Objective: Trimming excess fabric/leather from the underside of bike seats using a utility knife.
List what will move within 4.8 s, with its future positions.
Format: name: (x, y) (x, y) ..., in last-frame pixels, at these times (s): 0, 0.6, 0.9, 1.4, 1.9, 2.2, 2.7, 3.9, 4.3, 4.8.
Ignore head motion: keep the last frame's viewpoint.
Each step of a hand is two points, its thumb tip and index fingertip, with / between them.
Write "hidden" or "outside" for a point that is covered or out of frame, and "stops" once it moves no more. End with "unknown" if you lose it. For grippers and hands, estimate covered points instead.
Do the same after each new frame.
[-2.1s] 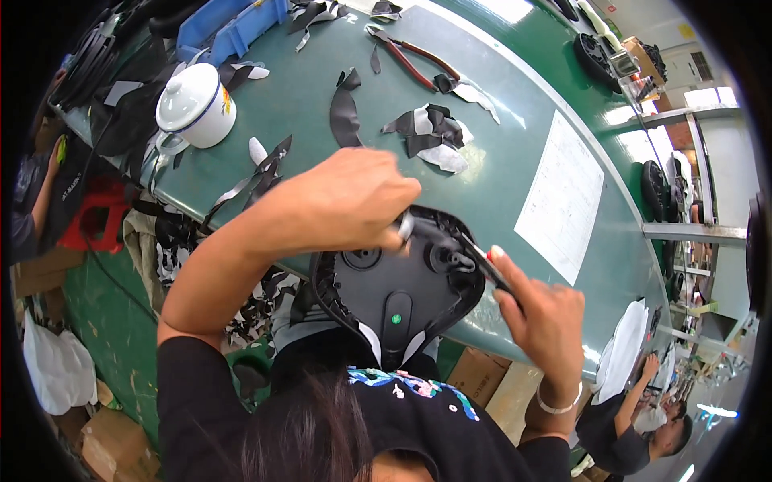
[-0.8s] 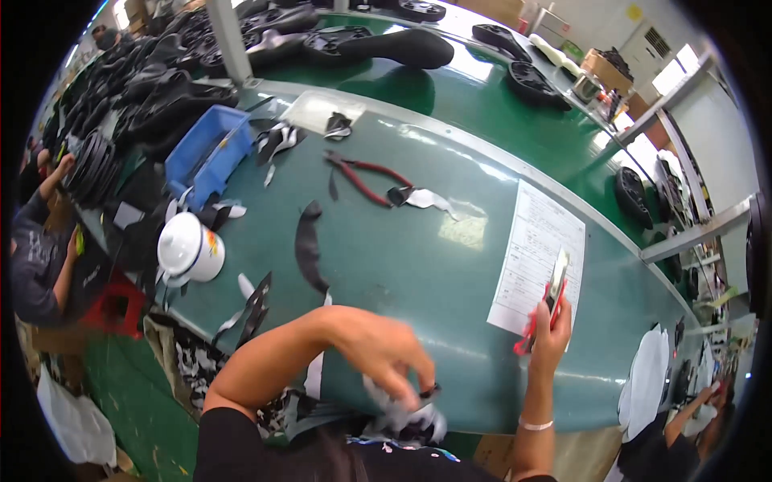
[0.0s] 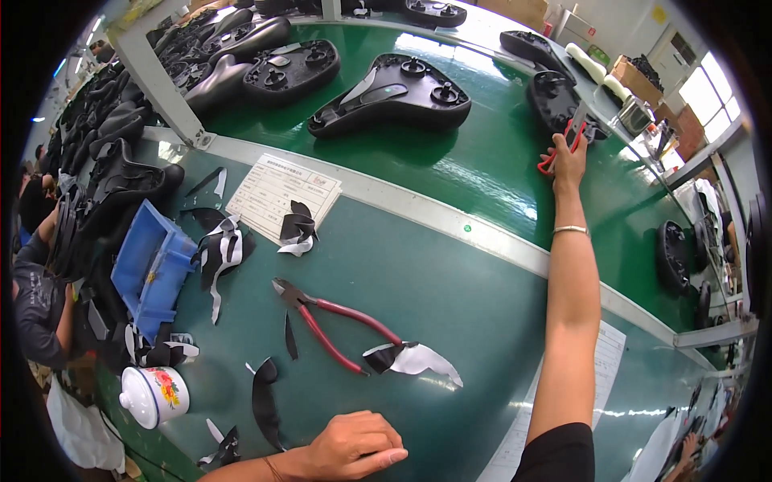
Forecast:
red utility knife: (567, 139) (475, 440) outside outside outside outside outside outside outside outside
black bike seat: (556, 102) (373, 451) (372, 467) (364, 467) outside outside (359, 479) outside outside (416, 70)
long black leather strip: hidden hidden hidden hidden outside (454, 481) (419, 477) outside hidden hidden
black and white leather strip: hidden hidden hidden hidden hidden hidden hidden hidden outside (342, 472)
left hand: (402, 454)/(387, 454) (298, 363)/(371, 367) (321, 437)/(359, 410) (348, 476)/(361, 436) outside/(302, 462) outside/(255, 460) outside unknown
right hand: (555, 132)/(565, 128) (454, 455)/(471, 420) outside/(468, 475) outside outside outside/(510, 467) outside outside outside outside

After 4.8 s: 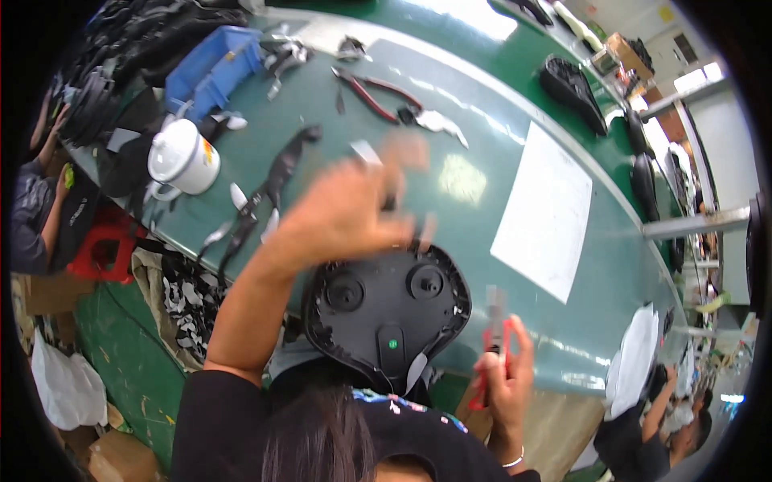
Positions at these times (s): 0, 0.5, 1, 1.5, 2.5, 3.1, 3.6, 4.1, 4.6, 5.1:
red utility knife: (493, 343) (560, 216) (543, 87) (502, 243) (434, 331) (487, 239) (443, 279) (432, 278) (463, 246) (499, 294)
black bike seat: (572, 92) (572, 92) (554, 65) (450, 191) (346, 262) (357, 272) (355, 265) (357, 232) (387, 304) (425, 307)
black and white leather strip: (376, 169) (403, 209) (393, 335) stops
long black and white leather strip: hidden hidden hidden hidden (423, 275) (445, 247) (387, 162) (375, 89) (228, 253) (319, 198)
left hand: (376, 219)/(379, 191) (417, 277)/(437, 269) (424, 171)/(435, 175) (396, 130)/(419, 140) (333, 191)/(330, 194) (393, 257)/(401, 199) (394, 184)/(381, 211) (389, 133)/(374, 139) (199, 252)/(240, 283) (264, 235)/(270, 208)
right hand: (486, 354)/(509, 321) (546, 212)/(559, 203) (537, 81)/(546, 85) (484, 246)/(492, 225) (425, 355)/(445, 314) (456, 263)/(482, 218) (451, 318)/(450, 274) (436, 317)/(441, 270) (489, 267)/(454, 241) (519, 328)/(511, 290)

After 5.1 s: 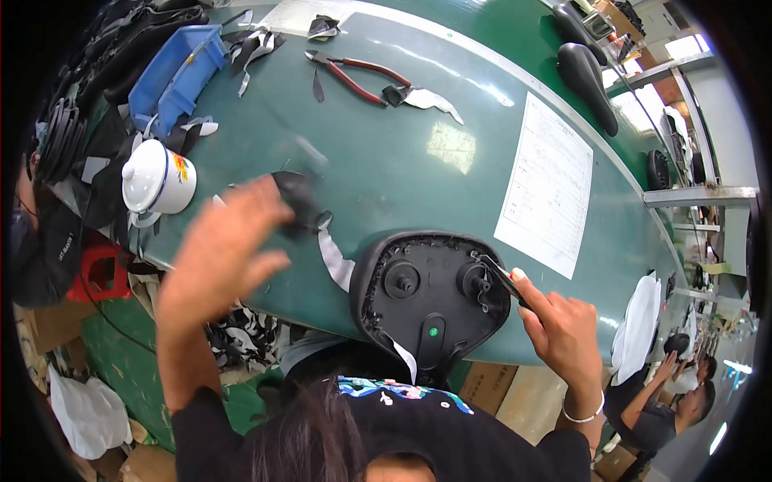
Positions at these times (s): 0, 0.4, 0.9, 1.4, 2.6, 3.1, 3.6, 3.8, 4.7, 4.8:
red utility knife: (504, 280) (488, 253) (466, 338) (574, 161) (620, 185) (563, 30) outside (543, 20) (484, 251) (455, 239)
black bike seat: (428, 299) (400, 228) (418, 262) (422, 221) outside stops
black bike seat: (586, 82) (586, 82) (586, 82) (586, 82) (579, 124) (594, 169) stops
black bike seat: (577, 29) (577, 29) (577, 29) (577, 29) (577, 29) (577, 29) outside outside (350, 222) (344, 226)
long black and white leather strip: (302, 202) (255, 218) (255, 218) (255, 218) hidden hidden hidden hidden hidden hidden
left hand: (249, 254)/(249, 222) (377, 232)/(352, 190) (428, 327)/(364, 258) (382, 269)/(365, 205) (441, 128)/(436, 126) (437, 145)/(434, 142) (439, 155)/(439, 149) (444, 146)/(439, 144) (337, 141)/(335, 144) (348, 141)/(342, 151)
right hand: (526, 313)/(517, 275) (487, 283)/(496, 240) (465, 357)/(493, 316) (575, 183)/(600, 174) (616, 187)/(610, 178) (556, 20)/(553, 18) outside (532, 9)/(538, 9) (471, 276)/(490, 232) (473, 265)/(476, 223)

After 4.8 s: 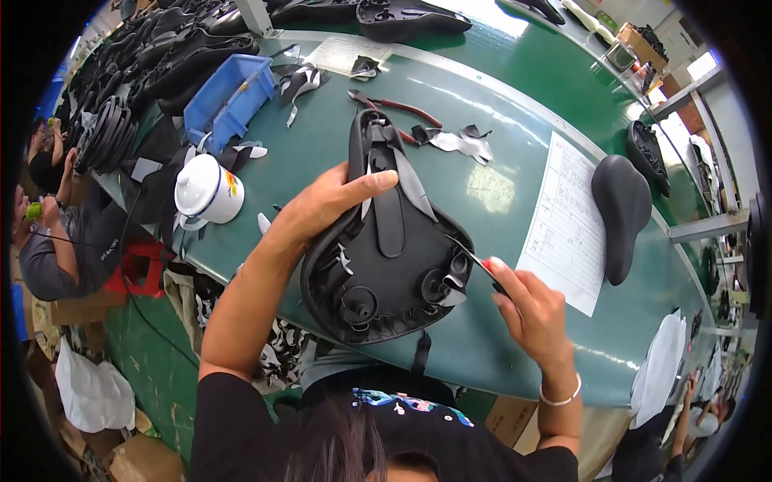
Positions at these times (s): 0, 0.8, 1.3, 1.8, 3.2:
red utility knife: (482, 268) (448, 241) (485, 254) (470, 301) (486, 252)
black bike seat: (384, 247) (354, 297) (372, 296) (383, 293) (386, 291)
curved black leather offcut: hidden hidden (444, 261) (319, 152) (386, 165)
left hand: (393, 172)/(387, 182) (321, 275)/(306, 254) (434, 266)/(430, 251) (345, 149)/(368, 152) (454, 281)/(456, 269)
right hand: (498, 294)/(501, 253) (451, 265)/(481, 219) (461, 293)/(481, 241) (478, 332)/(478, 289) (463, 281)/(486, 243)

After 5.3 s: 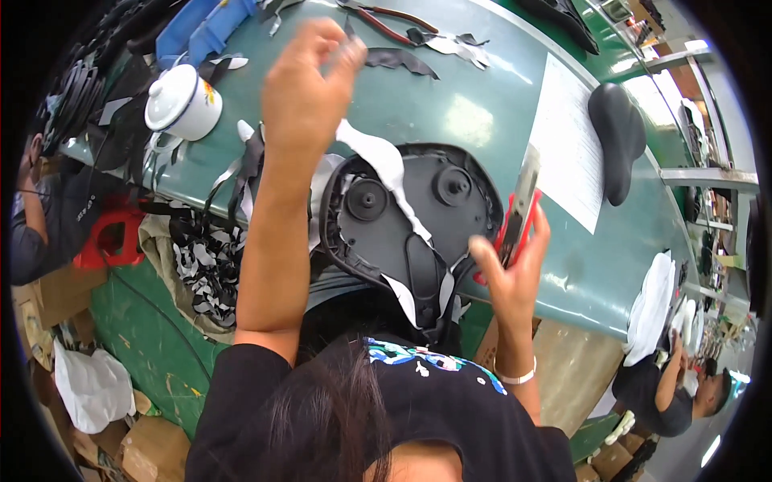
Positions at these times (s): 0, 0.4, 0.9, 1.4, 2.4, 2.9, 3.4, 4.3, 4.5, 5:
red utility knife: (516, 223) (515, 210) (517, 272) (579, 113) (599, 82) (335, 89) (343, 84) stops
red-handled cutting pliers: (386, 20) (386, 20) (386, 20) (386, 20) (386, 20) (377, 17) (419, 78) (415, 82) stops
black bike seat: (410, 223) (402, 187) outside stops
black bike seat: (557, 17) (557, 17) (557, 17) (557, 17) (525, 49) (519, 61) stops
long white-backed leather strip: (384, 169) (330, 140) (327, 144) (327, 144) hidden hidden hidden hidden hidden hidden
left hand: (334, 34)/(325, 32) (414, 206)/(396, 203) (329, 82)/(312, 87) (329, 28)/(338, 33) (398, 106)/(397, 116) (336, 63)/(347, 73) (352, 83)/(361, 91) (350, 90)/(356, 97) stops
right hand: (488, 252)/(526, 216) (506, 227)/(526, 181) (513, 288)/(531, 245) (558, 110)/(567, 102) (569, 86)/(574, 72) (385, 28)/(393, 8) (414, 102)/(422, 93) (411, 106)/(422, 97) (410, 108)/(423, 101) (408, 110)/(425, 108)

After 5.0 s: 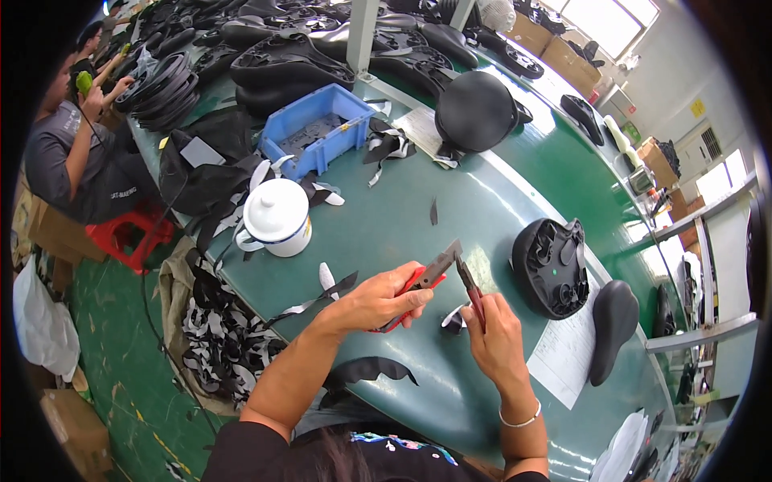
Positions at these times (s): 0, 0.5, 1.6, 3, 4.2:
red utility knife: (422, 282) (391, 283) (594, 330) (473, 382) (487, 357)
red-handled cutting pliers: (470, 289) (445, 222) (450, 226) stops
black bike seat: (551, 268) (551, 268) (551, 268) (393, 340) (393, 356)
left hand: (433, 291)/(431, 290) (408, 266)/(415, 274) (392, 409)/(397, 393) (434, 288)/(423, 282) (467, 336)/(451, 337)
right hand: (463, 312)/(474, 311) (437, 243)/(443, 253) (578, 321)/(583, 318) (471, 414)/(483, 379) (492, 383)/(502, 351)

